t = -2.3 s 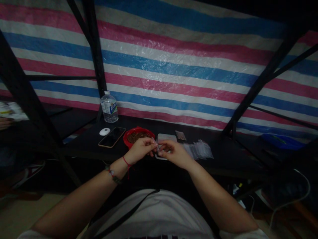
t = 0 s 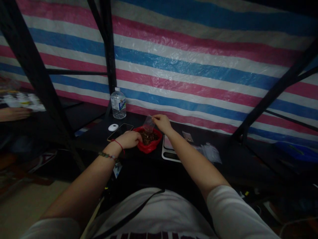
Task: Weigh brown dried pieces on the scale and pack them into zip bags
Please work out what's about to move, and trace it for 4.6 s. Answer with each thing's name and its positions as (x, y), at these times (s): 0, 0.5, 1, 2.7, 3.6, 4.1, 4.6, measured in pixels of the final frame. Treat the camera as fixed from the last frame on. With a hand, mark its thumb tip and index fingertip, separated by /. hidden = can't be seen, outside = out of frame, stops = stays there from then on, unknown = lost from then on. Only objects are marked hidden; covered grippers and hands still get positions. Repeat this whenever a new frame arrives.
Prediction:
clear zip bag: (149, 125) (150, 127) (165, 123) hidden hidden hidden hidden
small clear zip bag: (188, 137) (188, 137) hidden (189, 130) (172, 145) (169, 156) (163, 138)
left hand: (137, 141)/(142, 143) (140, 138)/(143, 141) (151, 140)/(153, 137) (151, 136)/(152, 135) (169, 149)/(164, 154) (171, 156)/(168, 160) (157, 141)/(156, 146)
right hand: (152, 119)/(150, 119) (154, 120)/(152, 121) (173, 121)/(173, 120) (189, 127)/(187, 128) (171, 147)/(176, 150) (167, 158)/(168, 163) (167, 135)/(169, 140)

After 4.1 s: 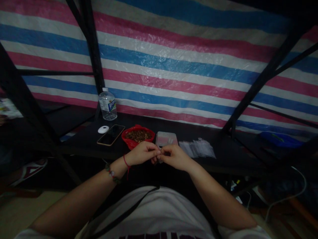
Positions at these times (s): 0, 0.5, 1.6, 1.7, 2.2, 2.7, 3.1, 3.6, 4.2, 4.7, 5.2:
small clear zip bag: (160, 154) (153, 136) (141, 125) (140, 123) (143, 123) (179, 123) (209, 147) hidden hidden hidden hidden
left hand: (162, 153)/(160, 158) (148, 140)/(147, 145) (139, 135)/(135, 123) (143, 138)/(136, 123) (142, 137)/(138, 132) (142, 137)/(139, 133) (142, 136)/(138, 134) (146, 137)/(146, 135) (144, 146)/(142, 149) (146, 145)/(143, 150) (141, 132)/(139, 131)
right hand: (158, 156)/(160, 160) (157, 134)/(160, 138) (146, 119)/(144, 122) (144, 118)/(142, 121) (147, 116)/(146, 119) (187, 121)/(186, 122) (212, 149)/(212, 148) (195, 137)/(197, 144) (186, 148)/(185, 147) (185, 144)/(183, 145) (184, 145)/(182, 146)

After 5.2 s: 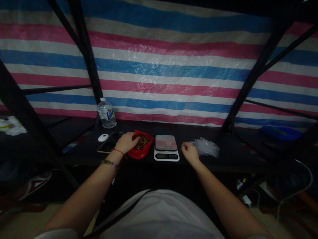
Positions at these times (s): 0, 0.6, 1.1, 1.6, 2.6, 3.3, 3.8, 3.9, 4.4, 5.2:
small clear plastic cup: (168, 142) (168, 142) (170, 141) (170, 143) (158, 139) (153, 151) stops
left hand: (140, 137)/(138, 136) (145, 137)/(141, 137) (144, 132)/(141, 136) (143, 134)/(141, 137) (142, 130)/(141, 134) (146, 133)/(145, 138) (148, 135)/(148, 138) stops
right hand: (183, 146)/(181, 147) (184, 146)/(182, 146) (170, 138)/(170, 135) (169, 146)/(168, 138) (156, 142)/(156, 134) (151, 155)/(153, 150) (150, 154)/(154, 151) stops

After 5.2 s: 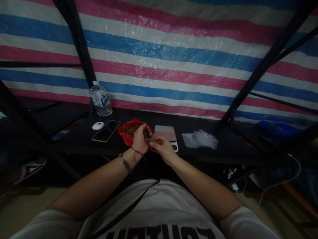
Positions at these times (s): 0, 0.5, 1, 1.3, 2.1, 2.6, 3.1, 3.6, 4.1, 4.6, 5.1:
small clear plastic cup: (153, 141) (153, 140) (153, 139) (153, 139) (162, 132) (160, 135) (161, 132) (164, 132) (163, 133) (168, 129) (169, 132)
handful of brown dried pieces: (147, 133) (149, 134) (149, 135) (149, 135) (145, 131) (148, 133) (151, 136) (153, 136) (155, 136) (148, 133) (124, 122)
right hand: (150, 143)/(154, 141) (150, 144)/(153, 141) (150, 144)/(153, 138) (149, 145)/(151, 137) (158, 138)/(160, 129) (155, 141)/(157, 133) (159, 136)/(160, 128) (161, 136)/(161, 129) (161, 137)/(160, 129) (164, 134)/(166, 125) (167, 135)/(169, 126)

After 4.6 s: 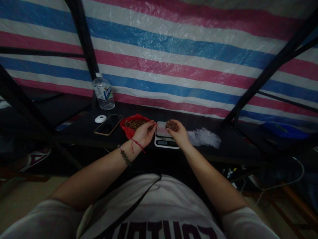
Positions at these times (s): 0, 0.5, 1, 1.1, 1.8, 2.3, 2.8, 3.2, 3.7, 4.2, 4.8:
handful of brown dried pieces: (151, 128) (127, 116) hidden hidden hidden hidden hidden hidden hidden hidden hidden
left hand: (153, 123)/(151, 121) (127, 110)/(126, 109) (128, 107)/(130, 114) (135, 109)/(134, 117) (144, 123)/(146, 124) (142, 126)/(141, 124) (137, 122)/(140, 122) (153, 125)/(157, 125) (171, 127)/(172, 126) (172, 125)/(173, 125) (145, 115)/(145, 114)
right hand: (167, 130)/(169, 121) (170, 131)/(172, 123) (186, 122)/(187, 118) (187, 122)/(187, 120) (192, 128)/(195, 126) (195, 137)/(194, 136) (197, 133)/(195, 133) (171, 132)/(173, 123) (170, 130)/(170, 123) (170, 130)/(171, 123) (168, 131)/(169, 125)

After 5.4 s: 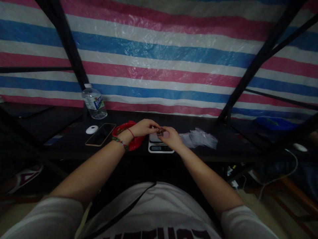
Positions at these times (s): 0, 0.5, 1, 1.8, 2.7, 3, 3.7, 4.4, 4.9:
small clear plastic cup: (162, 133) (165, 133) (163, 134) (163, 134) hidden hidden hidden hidden (160, 141)
clear zip bag with red seal line: (186, 140) (186, 140) (186, 140) (185, 140) (157, 132) (154, 136) (154, 138) (156, 133) (151, 145)
left hand: (159, 131)/(161, 130) (139, 125)/(141, 124) (130, 130)/(130, 130) (136, 128)/(133, 132) (151, 133)/(148, 125) (149, 131)/(148, 130) (149, 133)/(148, 131) (148, 133)/(147, 126) (156, 155)/(158, 134)
right hand: (159, 137)/(158, 129) (162, 135)/(163, 128) (178, 132)/(180, 129) (188, 135)/(186, 134) (164, 136)/(164, 128) (165, 130)/(165, 129) (161, 138)/(163, 131) (163, 135)/(160, 133) (152, 149)/(151, 144)

